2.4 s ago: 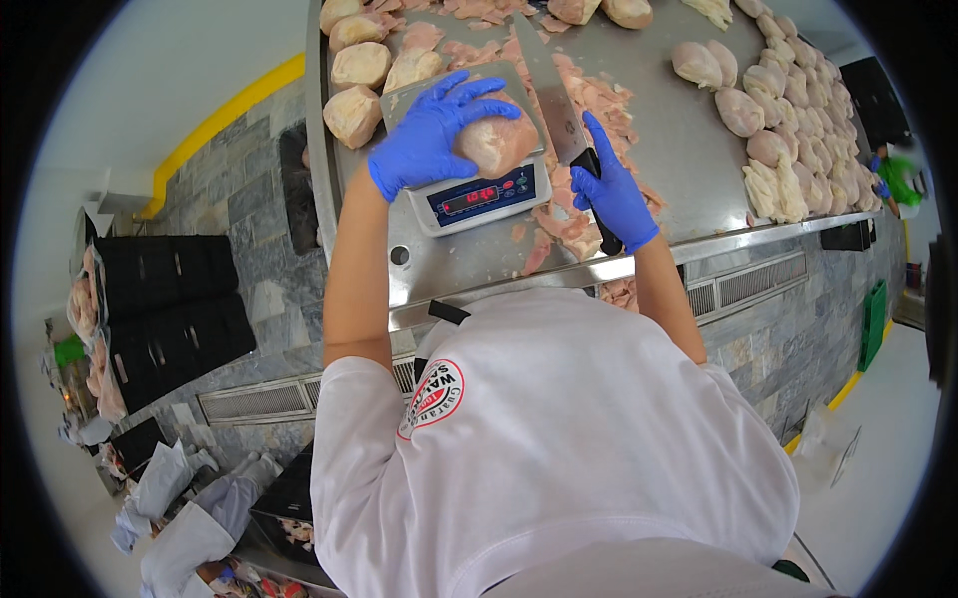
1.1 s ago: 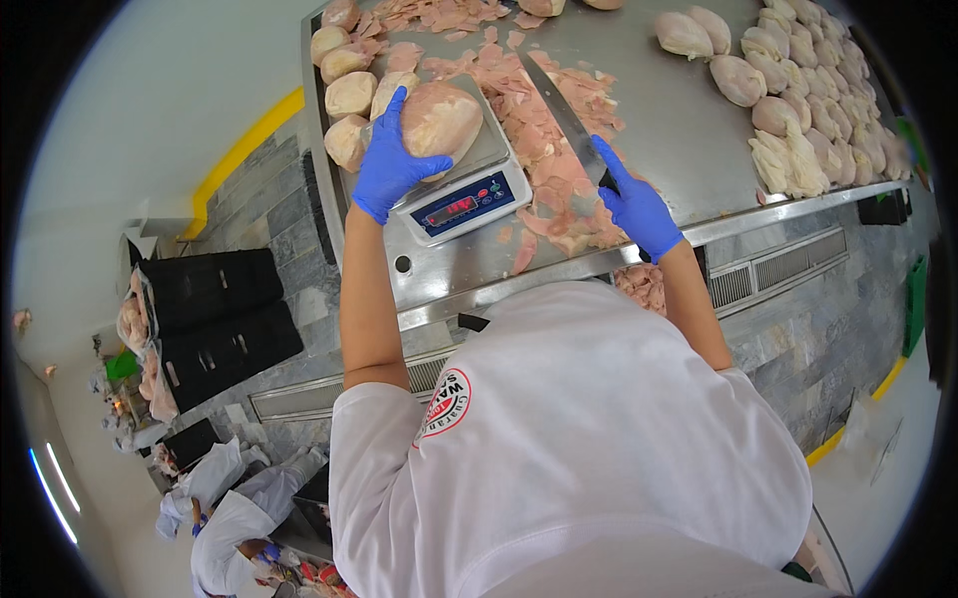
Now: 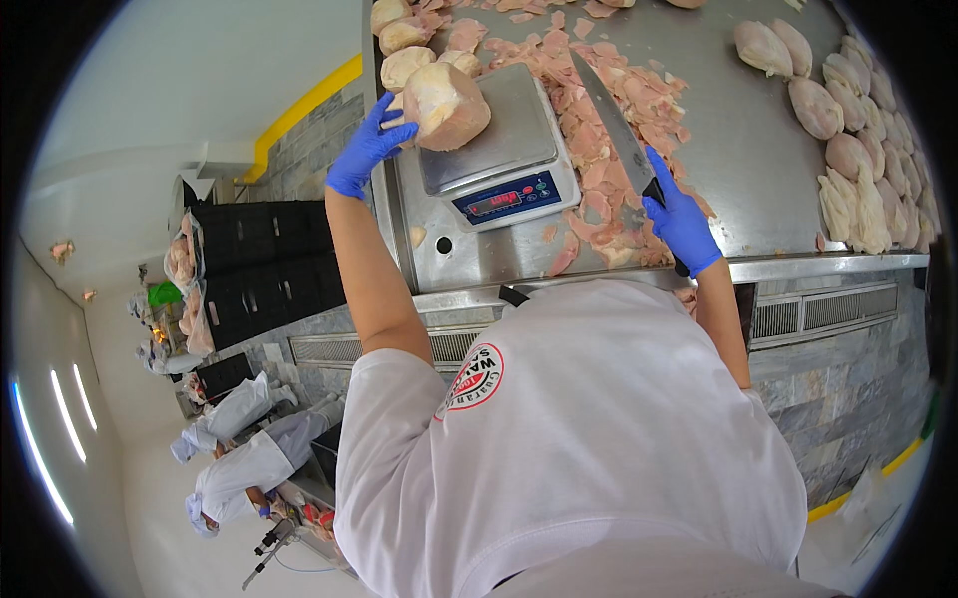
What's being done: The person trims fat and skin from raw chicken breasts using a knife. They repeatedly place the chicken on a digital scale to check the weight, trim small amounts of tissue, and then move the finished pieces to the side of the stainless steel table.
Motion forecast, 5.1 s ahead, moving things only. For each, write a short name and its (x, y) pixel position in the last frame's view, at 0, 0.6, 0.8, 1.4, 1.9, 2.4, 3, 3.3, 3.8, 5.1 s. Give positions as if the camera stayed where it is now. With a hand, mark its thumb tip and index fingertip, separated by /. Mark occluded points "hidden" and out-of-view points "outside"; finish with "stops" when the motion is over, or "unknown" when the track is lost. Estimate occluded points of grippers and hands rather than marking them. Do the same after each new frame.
large raw chicken breast: (445, 106) (460, 119) (463, 122) (459, 125) (453, 129) (465, 123) (472, 116) (477, 123) (503, 131) (470, 113)
black-handled knife: (632, 154) (641, 164) (639, 161) (649, 168) (651, 171) (652, 164) (639, 167) (627, 154) (558, 116) (509, 103)
left hand: (416, 123)/(399, 97) (440, 104)/(420, 96) (432, 113)/(417, 121) (445, 139)/(427, 77) (430, 149)/(402, 59) (474, 157)/(458, 72) (484, 149)/(448, 73) (496, 158)/(444, 100) (519, 174)/(505, 124) (500, 137)/(432, 81)
right hand: (651, 204)/(651, 151) (655, 211)/(659, 157) (652, 209)/(656, 155) (662, 215)/(668, 161) (664, 217)/(668, 166) (666, 212)/(669, 161) (652, 214)/(655, 162) (648, 209)/(648, 156) (585, 173)/(572, 115) (572, 167)/(521, 112)

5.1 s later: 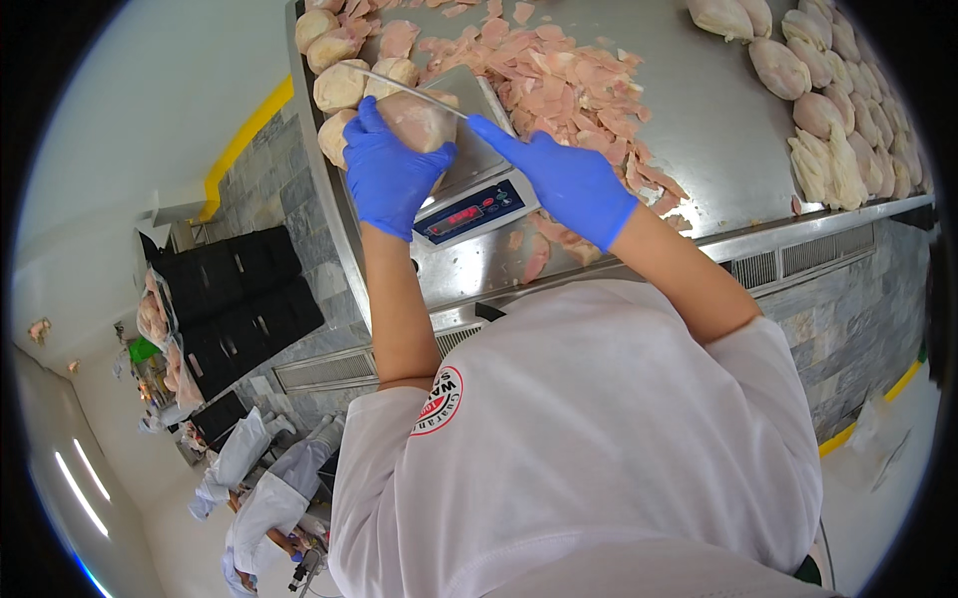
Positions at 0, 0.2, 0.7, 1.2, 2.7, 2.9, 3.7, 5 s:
large raw chicken breast: (415, 129) (417, 127) (421, 128) (406, 136) (438, 130) (432, 132) (404, 150) (404, 152)
black-handled knife: (457, 114) (442, 100) (472, 112) (474, 131) (461, 100) (474, 113) (522, 179) (458, 131)
left hand: (451, 149)/(368, 99) (451, 150)/(371, 98) (450, 151)/(375, 96) (437, 154)/(368, 95) (464, 162)/(396, 94) (461, 157)/(393, 94) (391, 135)/(393, 110) (432, 136)/(379, 99)
right hand: (535, 174)/(472, 123) (515, 150)/(455, 102) (531, 161)/(474, 107) (527, 174)/(472, 119) (520, 149)/(465, 98) (517, 144)/(464, 94) (556, 224)/(528, 161) (496, 172)/(456, 113)

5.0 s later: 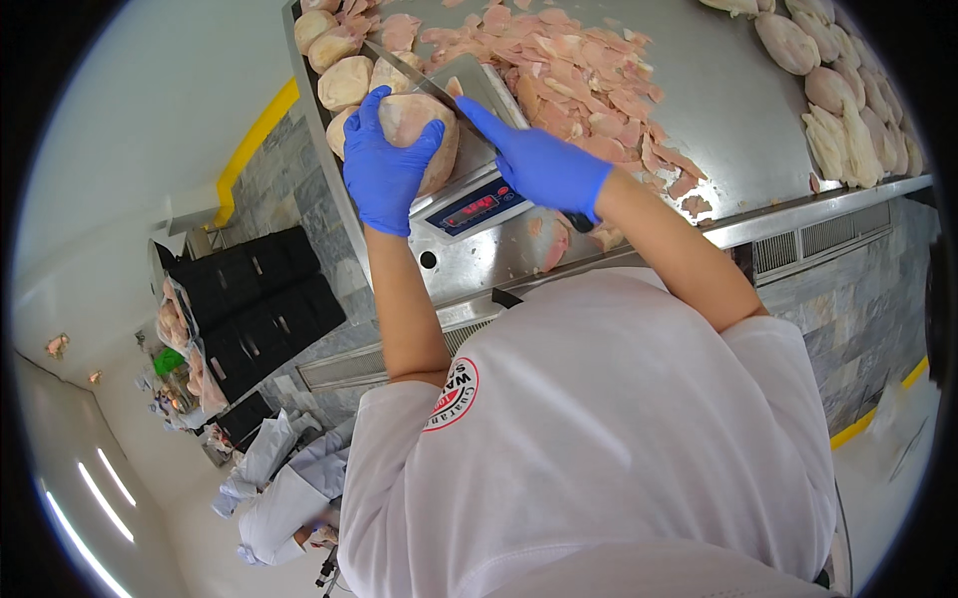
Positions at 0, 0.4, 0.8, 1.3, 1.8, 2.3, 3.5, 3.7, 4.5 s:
black-handled knife: (467, 118) (505, 147) (553, 114) (473, 122) (503, 158) (460, 110) (534, 133) (497, 139) (491, 130)
left hand: (440, 125)/(384, 91) (428, 129)/(380, 83) (352, 120)/(315, 100) (424, 107)/(389, 105) (409, 104)/(386, 99) (449, 125)/(386, 101) (420, 119)/(369, 104) (424, 125)/(379, 104) (390, 110)/(365, 97)
right hand: (508, 158)/(464, 100) (554, 178)/(506, 122) (585, 151)/(551, 87) (524, 186)/(482, 119) (542, 197)/(507, 137) (554, 179)/(485, 118) (543, 159)/(507, 103) (525, 160)/(486, 104) (522, 154)/(484, 100)

